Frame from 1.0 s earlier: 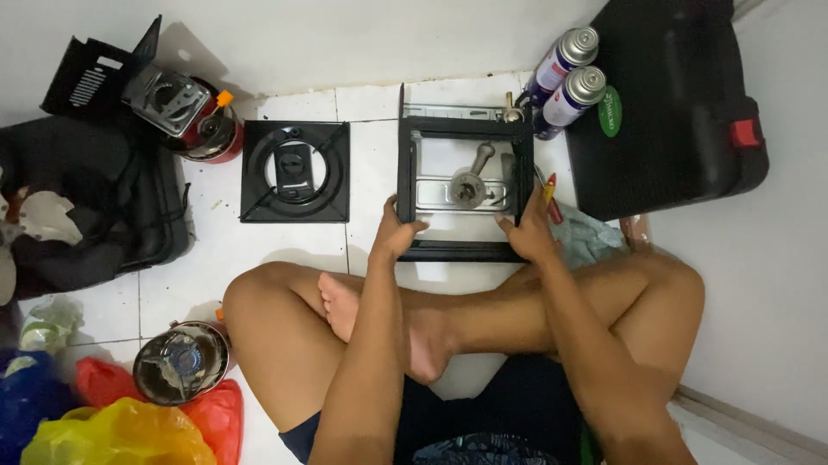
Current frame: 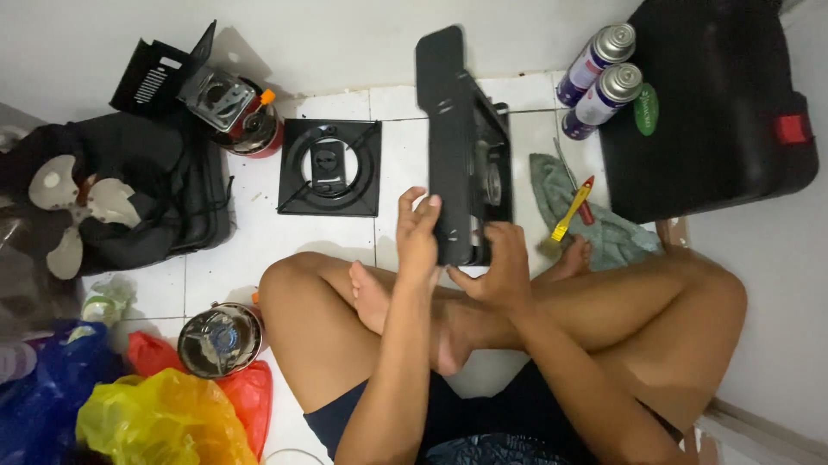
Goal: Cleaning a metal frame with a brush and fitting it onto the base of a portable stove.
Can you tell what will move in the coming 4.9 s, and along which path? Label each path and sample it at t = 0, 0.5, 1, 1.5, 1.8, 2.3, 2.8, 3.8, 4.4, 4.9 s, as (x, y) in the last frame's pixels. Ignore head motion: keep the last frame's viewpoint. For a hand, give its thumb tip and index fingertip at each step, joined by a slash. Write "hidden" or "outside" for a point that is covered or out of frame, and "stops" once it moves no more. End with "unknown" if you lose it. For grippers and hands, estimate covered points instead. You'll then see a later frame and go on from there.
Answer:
black portable stove body with metal frame and burner: (466, 161) (470, 158) (468, 158) (463, 162) (458, 168) (479, 169) (480, 166) (453, 172) (424, 176) (432, 175)
left hand: (432, 199)/(422, 191) (477, 213)/(463, 165) (456, 208)/(448, 179) (429, 203)/(415, 185) (418, 203)/(408, 185) (466, 211)/(454, 189) (468, 212)/(457, 189) (456, 212)/(410, 198) (379, 195)/(363, 200) (403, 226)/(381, 221)
right hand: (448, 266)/(477, 236) (457, 256)/(488, 229) (447, 261)/(476, 244) (451, 264)/(484, 257) (450, 291)/(489, 281) (455, 293)/(490, 276) (447, 274)/(494, 248) (425, 286)/(455, 241) (476, 234)/(504, 236) (489, 231)/(520, 226)

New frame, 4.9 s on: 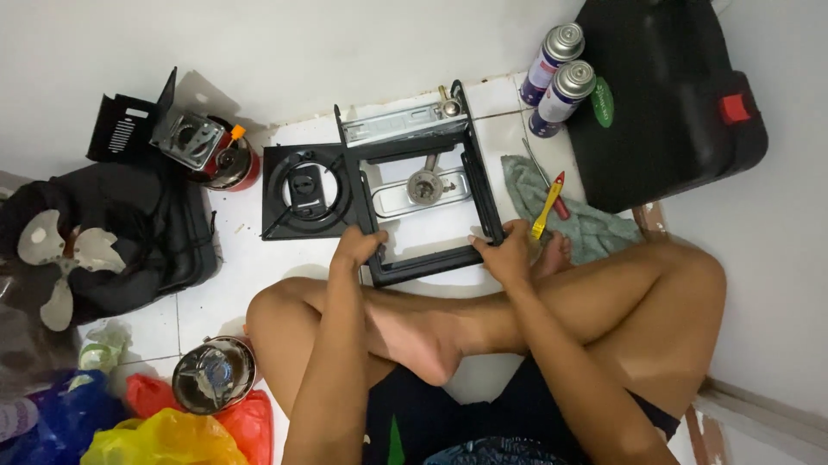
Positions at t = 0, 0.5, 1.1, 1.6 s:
black portable stove body with metal frame and burner: (418, 185) (438, 185) stops
left hand: (393, 237)/(373, 234) (393, 236)/(390, 235) (398, 230)/(393, 232) (396, 228)/(385, 224)
right hand: (478, 235)/(510, 228) (499, 240)/(525, 231) (493, 238)/(514, 225) (491, 221)/(509, 223)

